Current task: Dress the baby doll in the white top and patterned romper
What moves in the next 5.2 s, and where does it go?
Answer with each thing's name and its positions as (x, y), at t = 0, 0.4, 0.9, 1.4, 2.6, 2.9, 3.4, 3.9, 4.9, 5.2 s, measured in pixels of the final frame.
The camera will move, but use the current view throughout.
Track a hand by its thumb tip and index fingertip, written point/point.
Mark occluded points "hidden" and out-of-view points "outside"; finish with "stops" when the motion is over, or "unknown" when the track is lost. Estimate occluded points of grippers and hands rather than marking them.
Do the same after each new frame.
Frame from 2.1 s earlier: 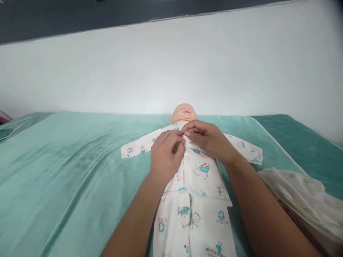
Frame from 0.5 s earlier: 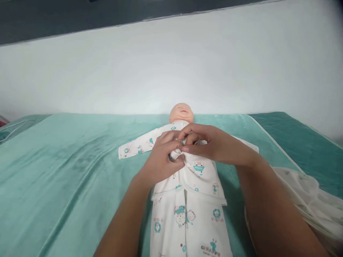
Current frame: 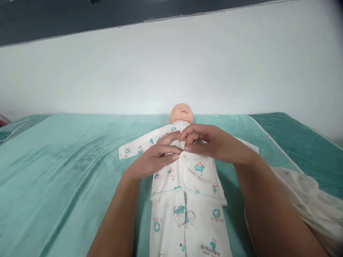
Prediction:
baby doll with white cloth body: (183, 146) (183, 146) (183, 146) (183, 146) (183, 146) (183, 146) (183, 146) (174, 141) (185, 141) (186, 142)
white baby top with teal prints: (186, 168) (187, 168) (203, 163) (214, 164) (219, 169) (223, 147) (225, 146) (211, 141) (154, 166) (152, 165)
left hand: (181, 156)/(183, 166) (183, 156)/(181, 163) (163, 135)/(155, 145) (148, 136)/(150, 132) (158, 129)/(159, 127) (155, 133)/(158, 135) (147, 135)/(151, 137) (146, 132)/(148, 140) (136, 140)/(142, 136) (138, 147)/(145, 141)
right hand: (187, 148)/(182, 144) (186, 147)/(182, 144) (199, 123)/(196, 125) (196, 128)/(195, 126) (207, 126)/(198, 121) (184, 129)/(178, 124) (182, 128)/(177, 123) (150, 142)/(151, 141) (165, 127)/(165, 128) (162, 127)/(163, 129)

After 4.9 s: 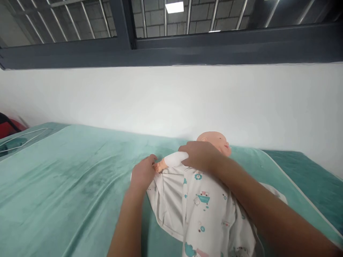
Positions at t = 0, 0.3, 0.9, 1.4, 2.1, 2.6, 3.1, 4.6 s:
baby doll with white cloth body: (210, 182) (210, 183) (200, 180) (199, 176) (199, 176) (194, 174) hidden (181, 171)
white baby top with teal prints: (169, 200) (168, 200) (162, 200) (161, 195) (240, 208) (241, 210) (238, 199) (236, 200)
left hand: (152, 167)/(158, 162) (155, 176)/(162, 170) (162, 166)/(164, 164) (158, 162)/(158, 165) (211, 172)/(217, 168) (229, 173)/(228, 167) unknown
right hand: (187, 161)/(186, 161) (183, 160)/(184, 161) (173, 161)/(174, 160) (224, 170)/(217, 161) (229, 165)/(223, 162) (232, 167)/(225, 164) (237, 169)/(229, 161) (251, 174)/(234, 162)

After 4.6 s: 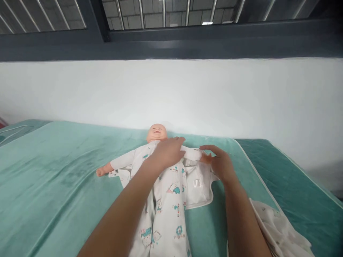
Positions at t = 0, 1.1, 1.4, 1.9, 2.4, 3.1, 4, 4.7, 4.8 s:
baby doll with white cloth body: (157, 161) (165, 159) stops
white baby pants with teal prints: (163, 218) (163, 217) (163, 219) (162, 225) (164, 230) (164, 237) (164, 244) (164, 249) (163, 247)
left hand: (181, 152)/(183, 145) (161, 149)/(160, 157) (162, 151)/(153, 164) (157, 150)/(147, 165) (142, 170)/(133, 185) (141, 207)/(135, 204) (133, 223)/(131, 225) (132, 228)/(129, 233) (132, 227)/(129, 232)
right hand: (211, 160)/(201, 150) (161, 165)/(165, 155) (159, 167)/(167, 166) (171, 162)/(181, 175) (178, 170)/(189, 180) (179, 201)/(191, 207) (177, 235)/(185, 220) outside (183, 254)/(192, 249)

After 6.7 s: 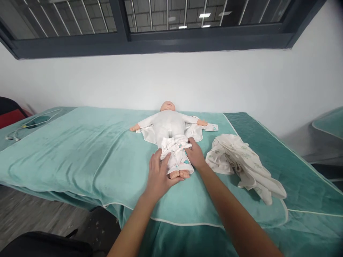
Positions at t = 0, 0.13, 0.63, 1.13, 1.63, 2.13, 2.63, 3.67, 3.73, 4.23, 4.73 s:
white baby pants with teal prints: (177, 155) (176, 156) (175, 158) (175, 159) (174, 161) (177, 179) (167, 201) (168, 209) (170, 206) (170, 183) (149, 154)
left hand: (182, 178)/(171, 154) (184, 179)/(172, 155) (180, 177)/(168, 156) (178, 175)/(162, 153) (172, 182)/(161, 155) (157, 190)/(162, 172) outside (164, 198)/(168, 183) (166, 202)/(163, 173) (153, 188)/(157, 183) (141, 142)/(139, 135)
right hand: (185, 146)/(185, 144) (185, 146)/(185, 145) (184, 150)/(187, 153) (180, 164)/(181, 167) (177, 180)/(182, 172) (179, 195)/(182, 190) outside (144, 225)/(156, 214) (151, 205)/(162, 201) (162, 182)/(159, 179) (158, 142)/(155, 133)

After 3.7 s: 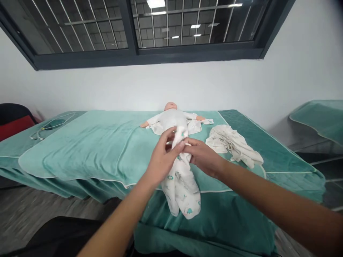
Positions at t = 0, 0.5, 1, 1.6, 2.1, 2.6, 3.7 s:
baby doll with white cloth body: (173, 121) (173, 121) (173, 121) (173, 121) (153, 120) (130, 120) (133, 119)
white baby top with teal prints: (193, 126) (193, 126) (193, 126) (193, 126) (193, 126) (193, 126) (191, 133)
white baby pants with teal prints: (181, 175) (178, 163) (158, 145) (162, 157) (162, 157) (162, 157) (178, 140)
left hand: (185, 146)/(181, 136) (173, 150)/(174, 149) (155, 130)/(153, 126) (170, 120)/(171, 122) (146, 115)/(151, 123) (123, 119)/(128, 125) (183, 133)/(183, 131)
right hand: (177, 148)/(182, 150) (177, 148)/(174, 150) (170, 128)/(167, 122) (172, 108)/(177, 108) (153, 106)/(158, 109) (134, 109)/(138, 110) (182, 119)/(178, 121)

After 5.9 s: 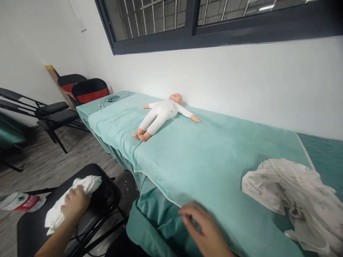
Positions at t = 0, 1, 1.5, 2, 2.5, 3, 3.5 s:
white baby top with teal prints: (80, 189) (96, 179) hidden hidden hidden hidden hidden
white baby pants with teal prints: (62, 211) (91, 178) hidden hidden hidden hidden hidden
bundle of white baby clothes with pastel pattern: (295, 200) (295, 200) (295, 200) (294, 204) (235, 184) (227, 183) (224, 186)

